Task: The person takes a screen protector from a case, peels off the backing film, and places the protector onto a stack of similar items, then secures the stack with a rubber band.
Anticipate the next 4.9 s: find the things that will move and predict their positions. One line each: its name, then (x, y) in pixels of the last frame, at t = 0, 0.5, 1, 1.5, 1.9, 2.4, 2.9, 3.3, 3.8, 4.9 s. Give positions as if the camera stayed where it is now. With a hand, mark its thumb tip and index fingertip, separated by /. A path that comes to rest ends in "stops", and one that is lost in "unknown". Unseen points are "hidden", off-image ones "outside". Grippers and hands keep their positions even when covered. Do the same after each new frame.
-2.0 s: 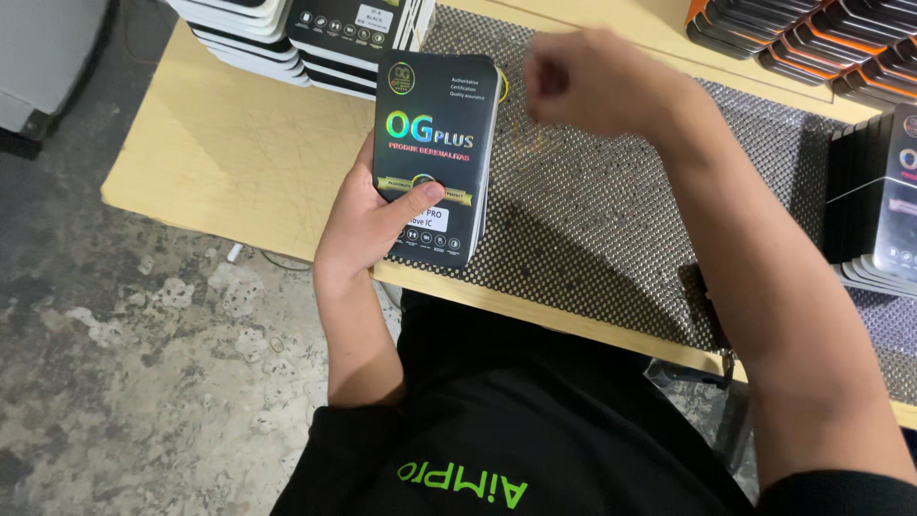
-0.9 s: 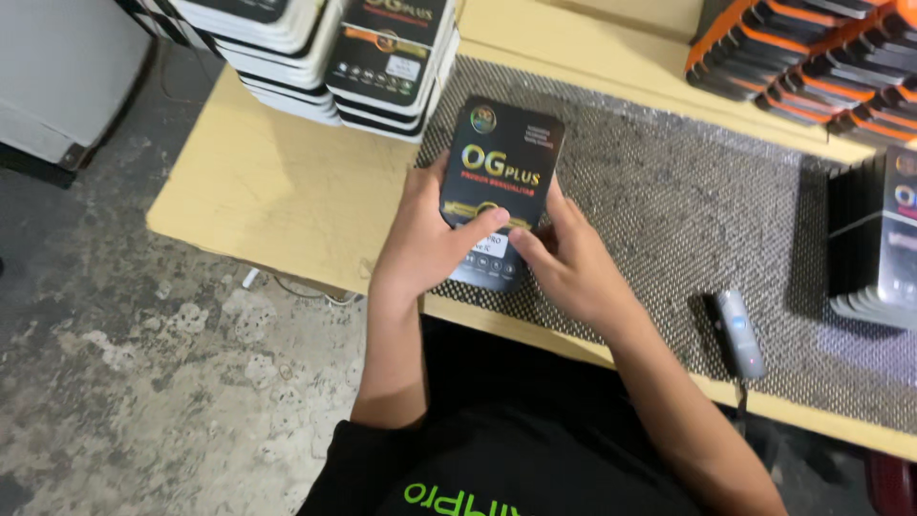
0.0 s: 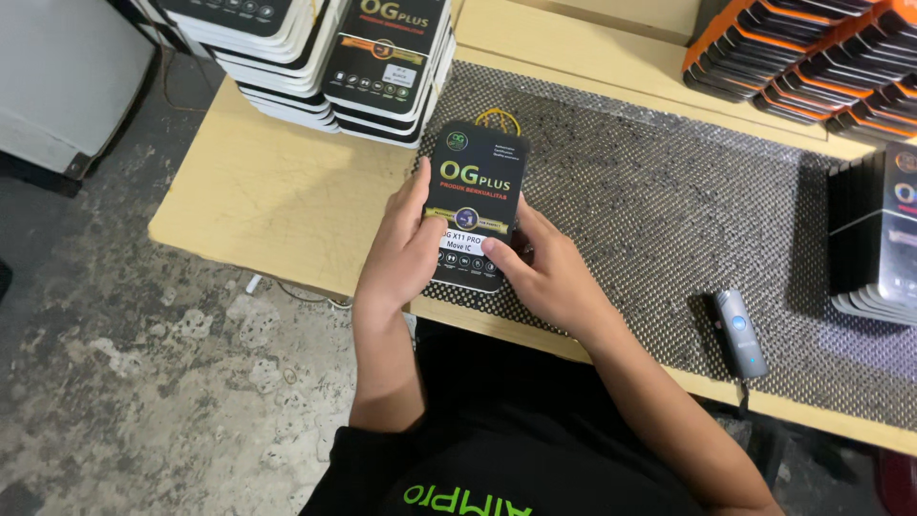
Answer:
black OG Plus case with white interior: hidden hidden hidden hidden hidden (477, 189) (656, 241) (649, 252) (644, 263) (662, 261)
small gray handheld device: (739, 333) (739, 333) (739, 333) (739, 333) (739, 333) (739, 333) (739, 333) (743, 332) (784, 330) (793, 336)
left hand: (434, 223)/(425, 158) (439, 200)/(430, 159) (454, 186)/(431, 146) (444, 180)/(426, 145) (432, 183)/(428, 150) (433, 182)/(424, 149) (648, 341)/(645, 251) (643, 332)/(661, 279) (652, 349)/(638, 300) (690, 352)/(712, 309)
right hand: (484, 239)/(510, 185) (493, 233)/(512, 177) (490, 222)/(514, 174) (493, 217)/(516, 169) (489, 232)/(515, 178) (501, 232)/(517, 185) (664, 284)/(685, 237) (698, 326)/(741, 297) (752, 325)/(815, 307) (673, 348)/(738, 279)

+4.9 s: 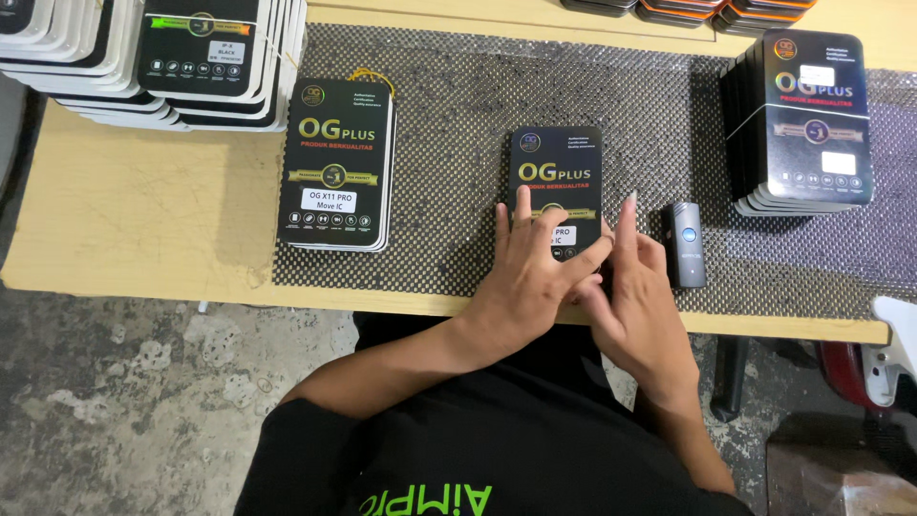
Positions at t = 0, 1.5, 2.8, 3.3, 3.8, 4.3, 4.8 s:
black OG Plus case with white interior: (556, 196) (521, 193) (521, 201) stops
blue adhesive sheet: hidden (577, 187) (474, 194) (476, 198) (470, 185) stops
left hand: (599, 284)/(611, 236) (486, 252)/(468, 219) (484, 263)/(478, 221) (495, 271)/(479, 225) (506, 265)/(491, 212) (522, 264)/(514, 238) (533, 268)/(537, 232)
right hand: (576, 283)/(629, 200) (610, 244)/(618, 209) (500, 261)/(494, 237) (541, 249)/(545, 204) (580, 227)/(594, 185) (581, 199)/(585, 170) (567, 127)/(577, 143)

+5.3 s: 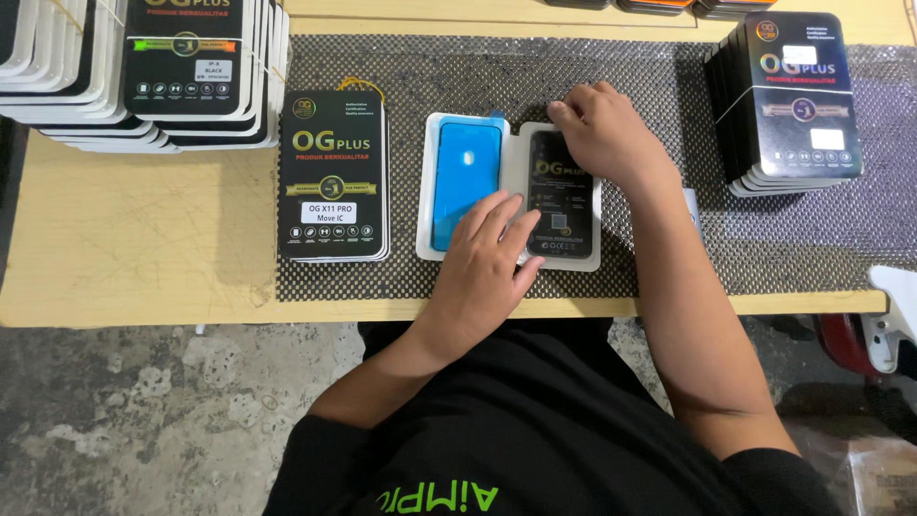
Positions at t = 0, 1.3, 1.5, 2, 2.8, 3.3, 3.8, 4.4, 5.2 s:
black phone screen panel: (560, 193) (597, 175) (571, 191) (557, 186) (578, 175) (568, 180) (569, 190) (548, 169) (558, 176)
clear OG Plus printed film: (560, 193) (597, 175) (571, 192) (555, 187) (575, 177) (567, 182) (568, 191) (544, 203) (580, 249)
left hand: (540, 256)/(537, 214) (540, 262)/(512, 182) (548, 265)/(547, 206) (504, 231)/(521, 198) (506, 237)/(530, 205) (535, 266)/(528, 207) (541, 273)/(535, 219) (527, 261)/(512, 205) (509, 262)/(505, 202)
right hand: (554, 103)/(566, 128) (638, 98)/(644, 79) (611, 112)/(626, 89) (603, 153)/(606, 124) (623, 138)/(633, 118) (616, 143)/(622, 122) (651, 111)/(648, 111) (568, 239)/(566, 242) (683, 244)/(669, 235)

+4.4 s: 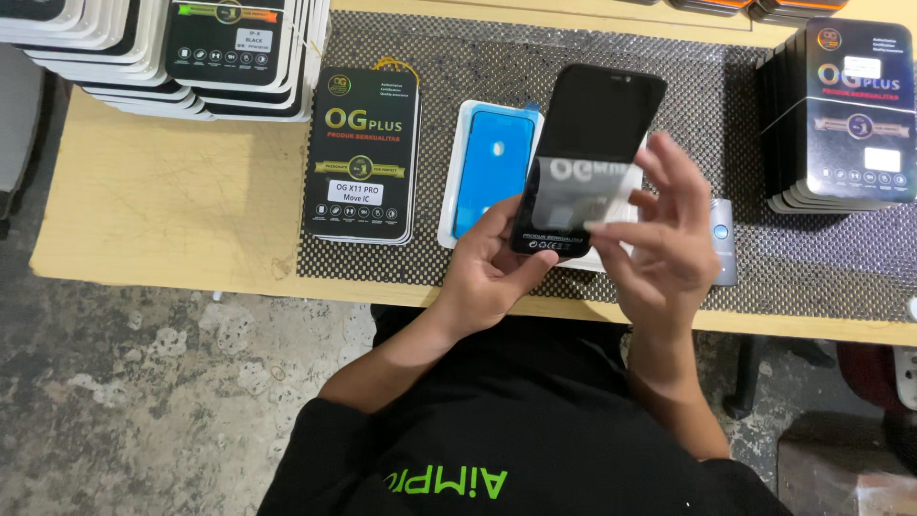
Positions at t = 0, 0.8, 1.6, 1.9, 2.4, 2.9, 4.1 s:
black phone screen panel: (587, 161) (600, 167) (596, 183) (597, 186) (598, 201) (591, 200) (594, 207)
clear OG Plus printed film: (585, 193) (617, 245) (608, 266) (609, 266) (597, 275) (585, 270) (604, 220)
left hand: (554, 254)/(543, 195) (535, 254)/(536, 191) (507, 239)/(508, 186) (505, 238)/(508, 189) (502, 233)/(505, 188) (491, 213)/(500, 179) (513, 222)/(516, 196)
right hand: (600, 235)/(597, 237) (722, 251)/(707, 241) (715, 261)/(702, 260) (713, 262)/(699, 258) (702, 278)/(689, 279) (688, 289)/(678, 281) (713, 237)/(702, 233)

